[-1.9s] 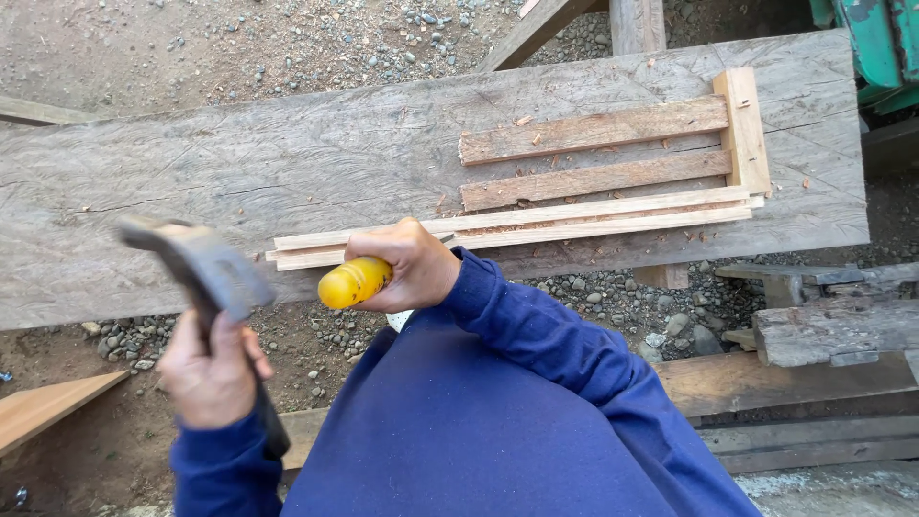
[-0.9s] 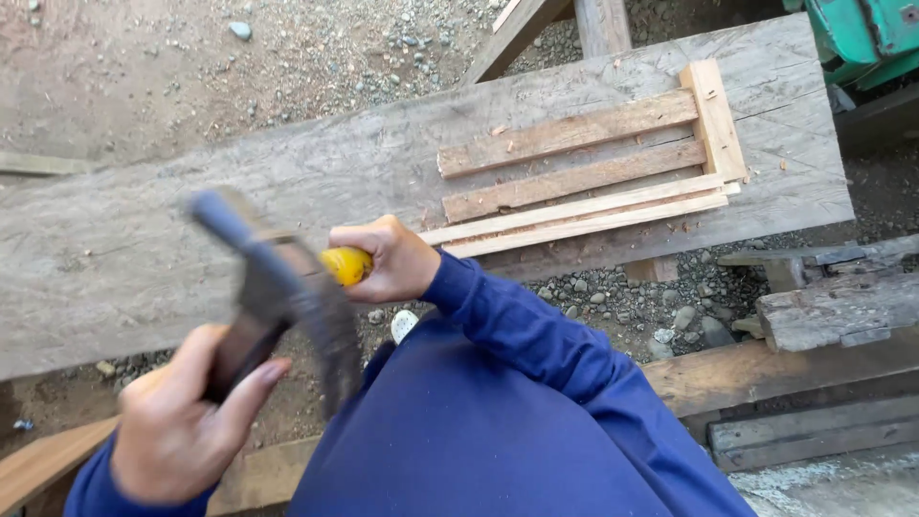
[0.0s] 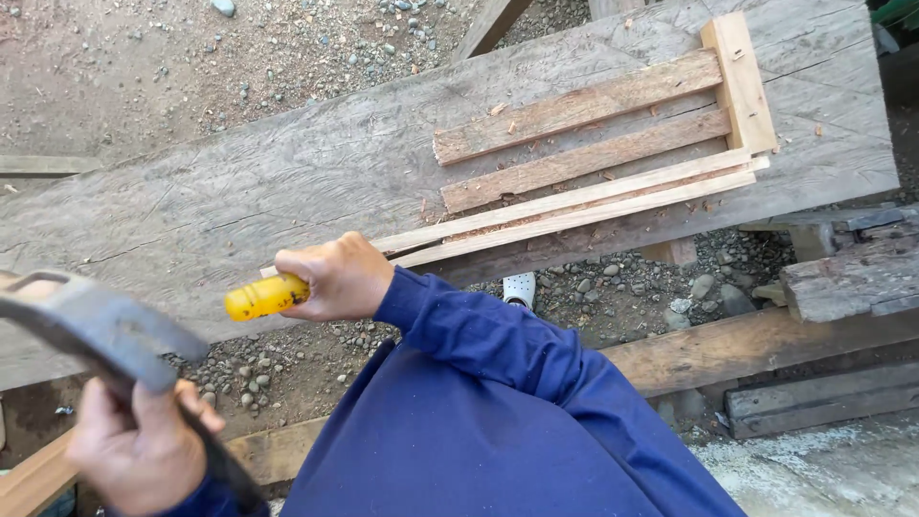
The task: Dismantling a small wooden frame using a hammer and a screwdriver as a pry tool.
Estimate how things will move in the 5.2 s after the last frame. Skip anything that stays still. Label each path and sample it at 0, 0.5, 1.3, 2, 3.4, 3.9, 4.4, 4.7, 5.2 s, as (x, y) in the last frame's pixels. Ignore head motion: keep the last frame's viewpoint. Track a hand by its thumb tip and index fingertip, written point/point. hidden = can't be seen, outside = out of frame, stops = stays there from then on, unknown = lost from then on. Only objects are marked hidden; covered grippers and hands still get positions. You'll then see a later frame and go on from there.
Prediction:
claw hammer: (126, 376) (282, 343) (314, 313) (319, 316) stops
yellow-handled screwdriver: (302, 287) (319, 299) (319, 253) (500, 229) (370, 220) (457, 163) (553, 143) (561, 147) (519, 176)
left hand: (150, 363)/(166, 382) (300, 351)/(286, 368) (332, 327)/(314, 348) stops
right hand: (282, 311)/(289, 275) (300, 327)/(305, 295) (290, 290)/(295, 266) (481, 220)/(489, 206) (326, 235)/(344, 225) (425, 135)/(432, 150) (587, 85)/(558, 118) (608, 91)/(577, 120) (520, 141)/(508, 162)

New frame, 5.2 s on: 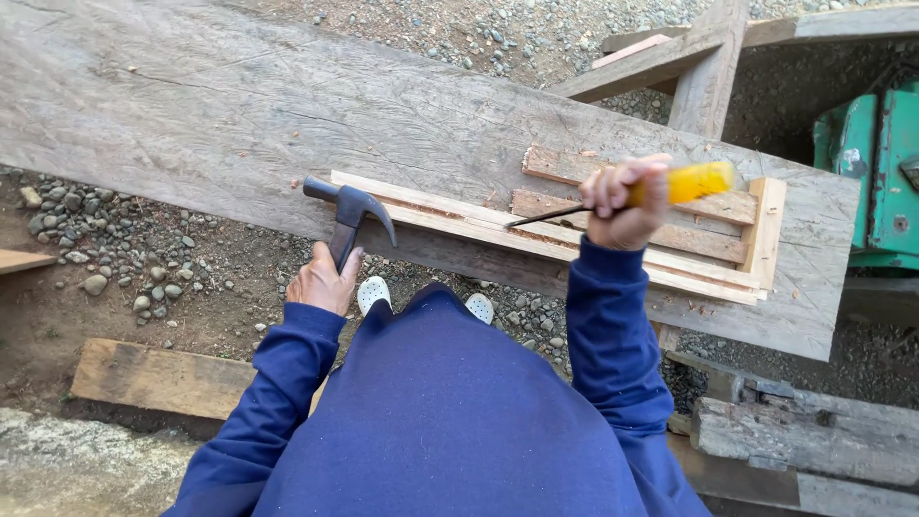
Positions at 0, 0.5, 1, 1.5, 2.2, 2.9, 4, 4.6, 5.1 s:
claw hammer: (345, 234) (342, 229) (386, 149) (476, 220) (429, 152) (462, 221) (472, 213) (330, 225) (321, 230)
yellow-handled screwdriver: (642, 194) (518, 192) (546, 189) (519, 223) hidden hidden hidden (483, 194) (389, 175)
left hand: (358, 251)/(327, 263) (356, 247)/(327, 261) (388, 224)/(347, 206) (473, 300)/(403, 256) (425, 220)/(382, 190) (451, 269)/(414, 250) (456, 261)/(407, 234) (344, 245)/(314, 258) (338, 251)/(304, 265)
right hand: (665, 167)/(635, 180) (466, 218)/(485, 199) (483, 206)/(499, 193) (474, 218)/(487, 178) (467, 211)/(475, 194) (461, 203)/(473, 189) (474, 207)/(478, 187) (442, 195)/(465, 201) (361, 177)/(375, 160)

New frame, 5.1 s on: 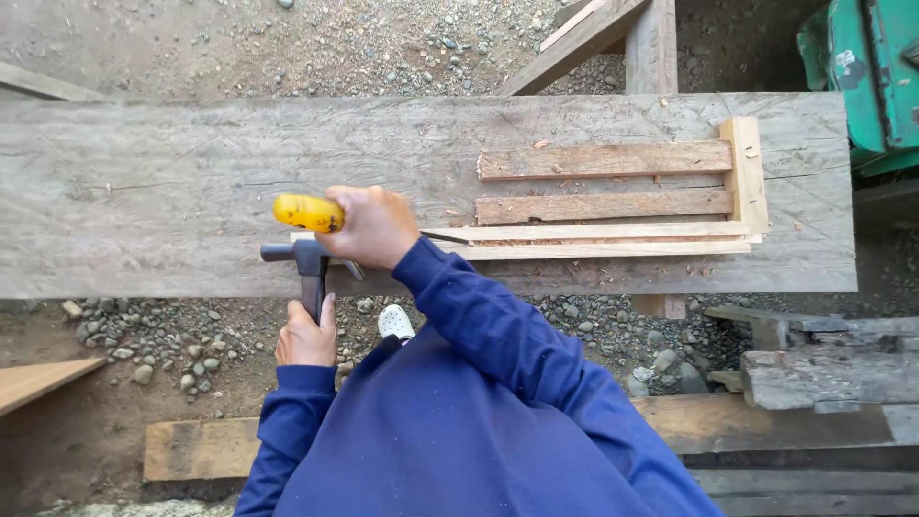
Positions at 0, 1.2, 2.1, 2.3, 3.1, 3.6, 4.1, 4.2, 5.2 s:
claw hammer: (312, 281) (310, 264) (308, 268) (306, 267) (309, 263) (306, 262) (309, 259) (308, 261) (316, 280)
yellow-handled screwdriver: (345, 220) (352, 279) (339, 295) (337, 295) (338, 293) (347, 287) (340, 290) (340, 286) (411, 166)
left hand: (331, 297)/(306, 318) (324, 308)/(313, 291) (333, 309)/(319, 304) (335, 313)/(319, 304) (336, 308)/(317, 303) (321, 311)/(313, 300) (328, 306)/(316, 300) (329, 301)/(314, 296) (334, 293)/(311, 313)
right hand: (317, 231)/(327, 209) (336, 295)/(343, 271) (325, 315)/(326, 285) (324, 315)/(327, 288) (327, 312)/(327, 285) (333, 309)/(332, 279) (326, 306)/(332, 282) (324, 298)/(331, 273) (375, 190)/(382, 180)

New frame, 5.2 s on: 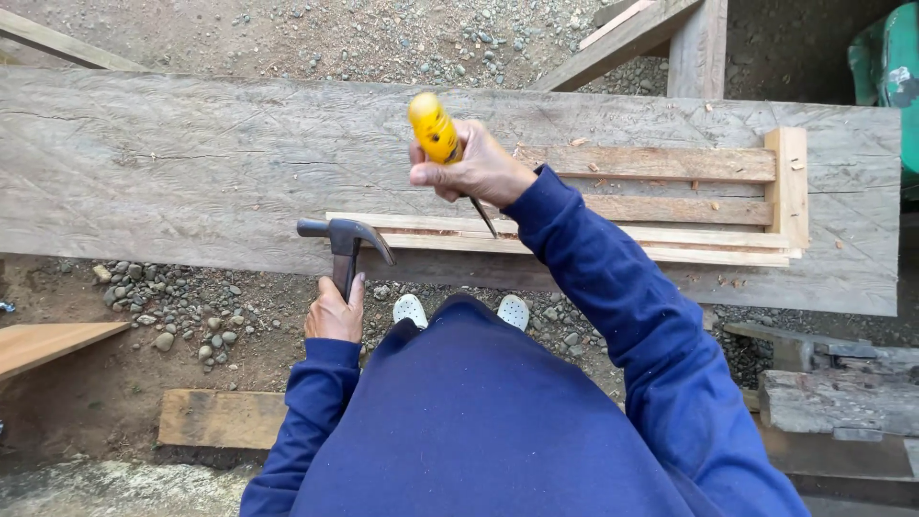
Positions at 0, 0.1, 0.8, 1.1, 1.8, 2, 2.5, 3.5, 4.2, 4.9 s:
claw hammer: (343, 263) (345, 261) (332, 258) (281, 217) (338, 222) (292, 235) (311, 235) (460, 221) (435, 169) (431, 226)
yellow-handled screwdriver: (449, 155) (435, 170) (440, 193) (445, 194) (446, 200) (481, 164) (571, 123) (522, 200) (514, 186) (503, 210)
left hand: (360, 277)/(335, 295) (361, 276)/(336, 296) (347, 275)/(337, 297) (308, 259)/(301, 262) (354, 287)/(321, 275) (323, 303)/(284, 296) (332, 297)/(310, 288) (462, 284)/(400, 255) (451, 255)/(374, 224) (431, 274)/(386, 255)
right hand: (412, 176)/(419, 167) (401, 205)/(408, 191) (408, 231)/(419, 213) (415, 233)/(421, 213) (417, 239)/(402, 214) (441, 186)/(448, 174) (547, 92)/(556, 109) (473, 208)/(481, 168) (473, 207)/(485, 191) (456, 202)/(465, 193)

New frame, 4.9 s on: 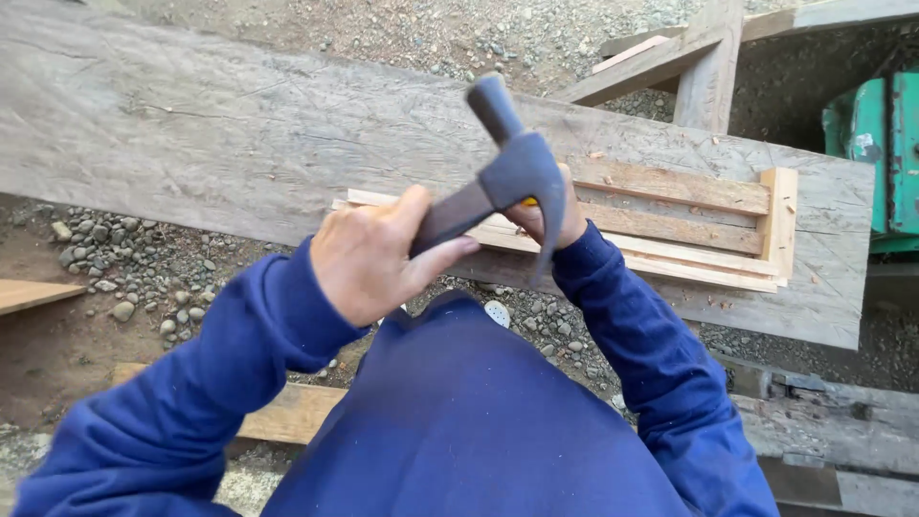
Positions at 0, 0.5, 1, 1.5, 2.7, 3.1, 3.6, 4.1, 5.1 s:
claw hammer: (474, 201) (363, 239) (350, 244) (343, 236) (324, 203) (359, 157) (413, 204) (387, 153) (367, 240)
yellow-handled screwdriver: (528, 201) (429, 209) (400, 204) (394, 234) (459, 220) (476, 202) (507, 209) (499, 200) (484, 216)
left hand: (469, 246)/(423, 225) (374, 262)/(343, 271) (363, 265)/(331, 277) (355, 266)/(327, 271) (360, 268)/(313, 255) (386, 244)/(330, 216) (418, 265)/(364, 249) (389, 234)/(335, 205) (385, 297)/(360, 259)
right hand: (484, 188)/(495, 180) (407, 218)/(413, 198) (385, 212)/(394, 203) (377, 246)/(385, 221) (430, 243)/(431, 209) (440, 225)/(455, 215) (467, 228)/(466, 206) (466, 223)/(472, 204) (460, 232)/(459, 208)

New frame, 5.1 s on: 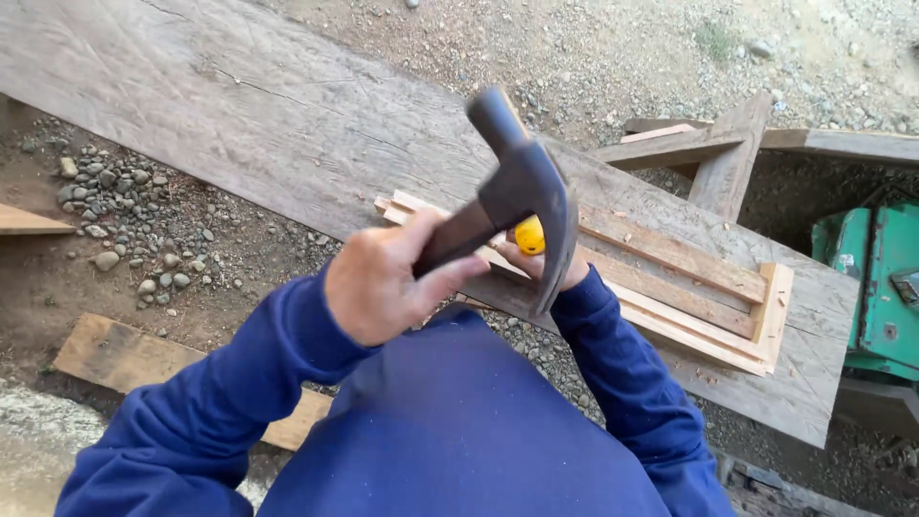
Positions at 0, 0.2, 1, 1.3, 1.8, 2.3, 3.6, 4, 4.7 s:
claw hammer: (477, 220) (479, 221) (392, 252) (392, 248) (391, 257) (401, 263) (392, 245) (395, 245) (388, 232)
yellow-handled screwdriver: (530, 238) (530, 237) (514, 247) (509, 242) (453, 227) (450, 230) (606, 253) (594, 253) (736, 285)
left hand: (481, 275)/(459, 236) (479, 266)/(446, 238) (397, 276)/(378, 267) (399, 272)/(376, 268) (398, 275)/(374, 272) (410, 281)/(380, 272) (401, 267)/(372, 272) (404, 265)/(375, 268) (399, 254)/(367, 262)
right hand: (503, 248)/(509, 225) (499, 248)/(504, 231) (480, 254)/(494, 242) (478, 248)/(495, 232) (428, 238)/(445, 220) (415, 243)/(437, 226) (681, 262)/(605, 234) (660, 255)/(591, 232) (849, 319)/(744, 271)

